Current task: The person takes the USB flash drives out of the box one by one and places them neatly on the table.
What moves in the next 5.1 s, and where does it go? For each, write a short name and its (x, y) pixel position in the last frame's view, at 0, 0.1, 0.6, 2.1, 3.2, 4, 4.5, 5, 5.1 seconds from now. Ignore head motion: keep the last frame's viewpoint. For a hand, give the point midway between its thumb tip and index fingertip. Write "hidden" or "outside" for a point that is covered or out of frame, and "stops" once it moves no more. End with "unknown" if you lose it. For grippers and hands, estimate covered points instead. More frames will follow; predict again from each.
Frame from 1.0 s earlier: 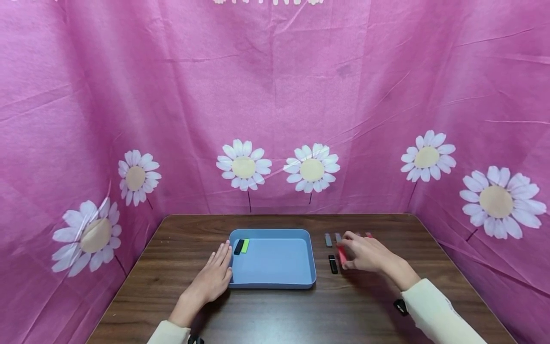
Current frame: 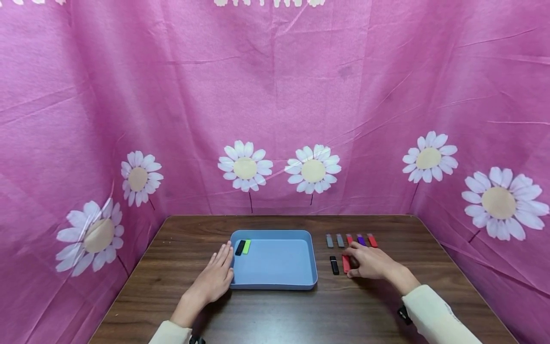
right hand: (351, 269) (352, 269) (353, 269) (333, 258) (300, 247) (279, 243) (267, 245) (254, 247) (252, 248)

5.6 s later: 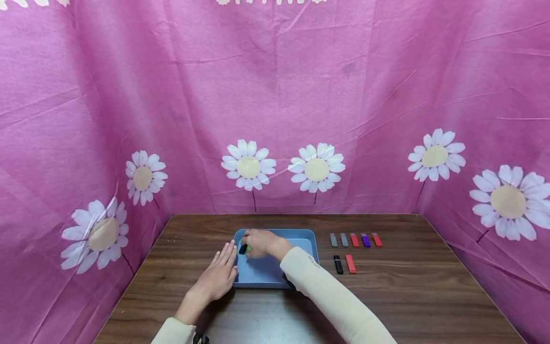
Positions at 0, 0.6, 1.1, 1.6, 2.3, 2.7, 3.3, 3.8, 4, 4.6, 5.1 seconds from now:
black USB flash drive: (243, 248) (245, 252) (245, 253) (248, 252) (250, 249) (256, 247) (267, 246) (274, 245) (277, 244) (288, 248) (301, 247)
right hand: (247, 254) (246, 261) (246, 257) (248, 255) (251, 254) (257, 253) (268, 250) (276, 249) (279, 250) (290, 253) (303, 252)

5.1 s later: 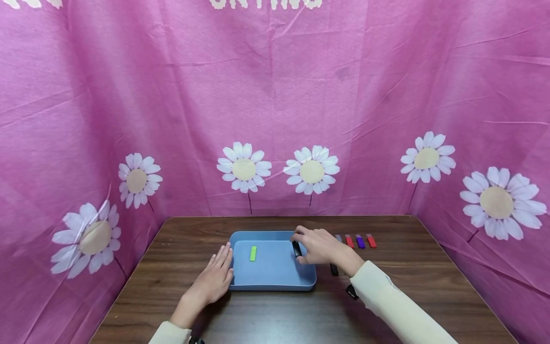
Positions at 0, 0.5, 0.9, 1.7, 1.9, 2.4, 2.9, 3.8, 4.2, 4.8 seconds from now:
black USB flash drive: (297, 248) (311, 249) (322, 250) (342, 250) (347, 251) (354, 256) (356, 264) stops
right hand: (299, 254) (314, 254) (325, 254) (346, 253) (352, 253) (359, 259) (360, 267) (362, 270) (363, 270) (361, 266)

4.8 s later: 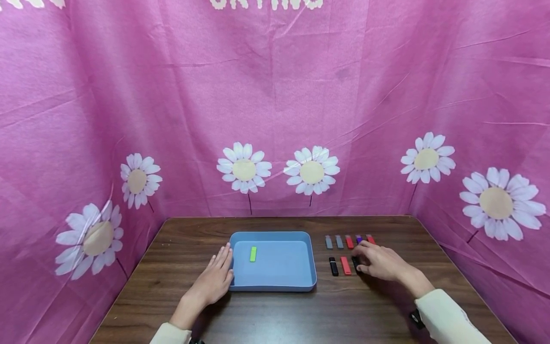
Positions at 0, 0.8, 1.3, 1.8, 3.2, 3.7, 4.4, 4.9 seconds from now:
right hand: (361, 266) (334, 253) (309, 249) (288, 245) (257, 255) (256, 256) (259, 257) (263, 256)

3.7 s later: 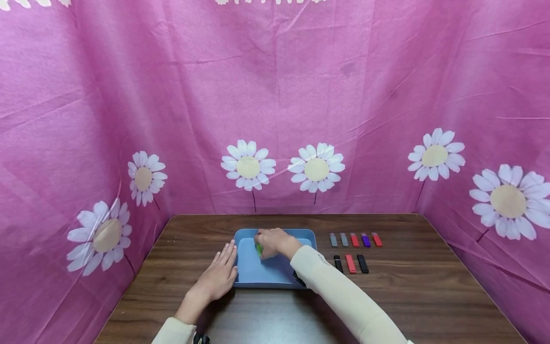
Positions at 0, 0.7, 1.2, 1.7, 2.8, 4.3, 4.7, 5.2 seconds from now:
lime green USB flash drive: (260, 249) (262, 249) (266, 249) (274, 248) (302, 245) (353, 253) (362, 257) (372, 261)
right hand: (260, 254) (264, 254) (268, 254) (276, 254) (305, 249) (358, 256) (368, 260) (376, 265)

